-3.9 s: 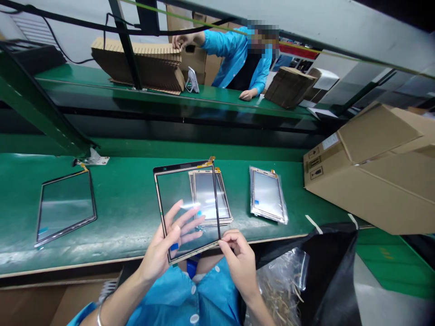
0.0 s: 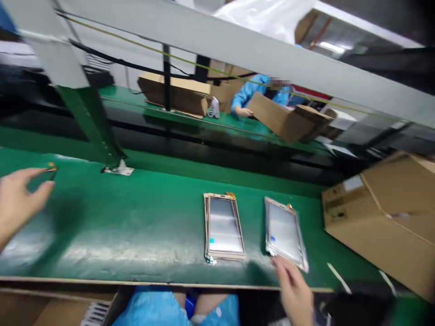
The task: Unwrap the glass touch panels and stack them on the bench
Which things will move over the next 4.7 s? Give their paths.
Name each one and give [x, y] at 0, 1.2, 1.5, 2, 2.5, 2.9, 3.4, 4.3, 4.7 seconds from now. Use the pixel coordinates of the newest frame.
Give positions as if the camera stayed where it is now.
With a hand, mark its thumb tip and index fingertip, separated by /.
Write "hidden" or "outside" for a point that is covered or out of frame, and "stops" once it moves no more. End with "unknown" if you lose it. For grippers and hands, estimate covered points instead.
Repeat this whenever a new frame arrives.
glass touch panel: [224, 225] [220, 256] [213, 282] [203, 299] [202, 308] outside [209, 312] [201, 309] [198, 303]
right hand: [279, 263]/[274, 259] [256, 231]/[247, 240] [260, 236]/[251, 257] [250, 254]/[243, 258] [250, 263]/[243, 269] [258, 271]/[253, 270] [251, 269]/[253, 279] [293, 295]/[290, 305] [277, 267]/[275, 264]

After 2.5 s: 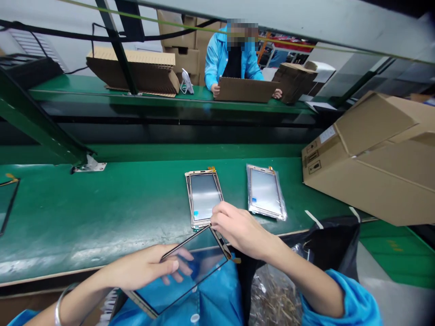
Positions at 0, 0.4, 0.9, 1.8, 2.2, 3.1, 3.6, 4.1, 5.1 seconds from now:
glass touch panel: [180, 270] [185, 284] [188, 271] [180, 271] [178, 267] [182, 199] [192, 209] [197, 223] [182, 212]
left hand: [184, 262]/[193, 262] [190, 269]/[198, 270] [187, 266]/[198, 265] [178, 251]/[189, 255] [183, 253]/[189, 255] [176, 202]/[180, 188] [179, 212]/[186, 195] [183, 216]/[199, 210] [177, 221]/[178, 201]
right hand: [217, 225]/[214, 232] [225, 230]/[221, 230] [220, 229]/[222, 237] [251, 241]/[247, 250] [241, 222]/[238, 220] unknown

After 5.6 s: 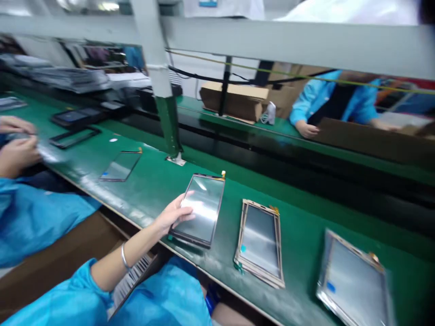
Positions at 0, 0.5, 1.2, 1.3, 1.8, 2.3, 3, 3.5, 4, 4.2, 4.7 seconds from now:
glass touch panel: [200, 209] [146, 183] stops
glass touch panel: [260, 240] [260, 240] [260, 234] [261, 234] [248, 271] [234, 288] [217, 301] [214, 286] [211, 293] [211, 294] [225, 318]
left hand: [194, 207]/[192, 192] [150, 180]/[144, 169] [250, 236]/[252, 218] [251, 237]/[253, 218] [248, 257]/[259, 254] [239, 276]/[249, 276] [230, 301]/[239, 309] [226, 264]/[234, 272] [226, 291]/[230, 295] [225, 293]/[231, 296] [240, 317]/outside

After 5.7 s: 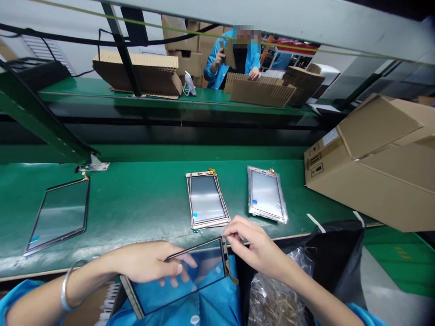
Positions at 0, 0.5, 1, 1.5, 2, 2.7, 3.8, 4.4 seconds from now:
glass touch panel: [180, 276] [183, 280] [188, 212] [191, 215] [182, 213] [177, 217] [179, 214] [171, 224]
left hand: [187, 269]/[200, 269] [190, 266]/[202, 267] [183, 214]/[189, 198] [180, 217]/[188, 199] [171, 217]/[178, 199] [166, 224]/[172, 204] [172, 222]/[173, 203] [176, 249]/[172, 229]

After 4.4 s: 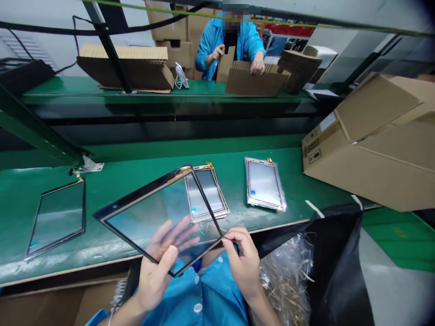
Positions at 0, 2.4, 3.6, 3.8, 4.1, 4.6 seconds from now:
glass touch panel: [167, 220] hidden hidden hidden [73, 200] [73, 200]
plastic-wrapped touch panel: [264, 183] [264, 183] [262, 181] [260, 182] [252, 193] [256, 191]
stack of wrapped touch panels: [265, 187] [265, 187] [261, 184] [260, 185] [250, 195] [250, 195]
left hand: [172, 244]/[166, 225] [179, 177]/[184, 177] [252, 185]/[248, 182] [250, 189]/[246, 187] [241, 197]/[237, 197] [241, 187]/[238, 184]
right hand: [227, 238]/[225, 241] [281, 191]/[278, 188] [273, 174]/[275, 172] [267, 175]/[269, 173] [260, 176]/[261, 176] [268, 164]/[268, 164]

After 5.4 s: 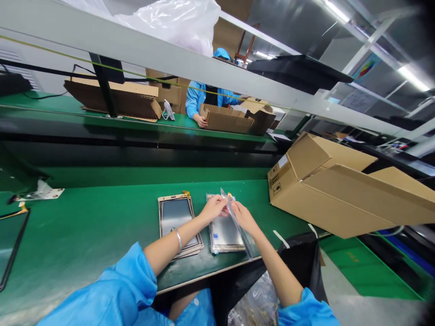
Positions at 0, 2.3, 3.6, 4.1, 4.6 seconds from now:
plastic-wrapped touch panel: [239, 225] [255, 224] [252, 228] [264, 224] [271, 226]
left hand: [229, 199]/[229, 199] [258, 195]/[256, 194] [246, 215]/[245, 216] [259, 207]/[257, 208] unknown
right hand: [230, 202]/[227, 206] [257, 197]/[263, 208] [239, 207]/[243, 216] [259, 212]/[261, 216] [272, 212]/[272, 223]

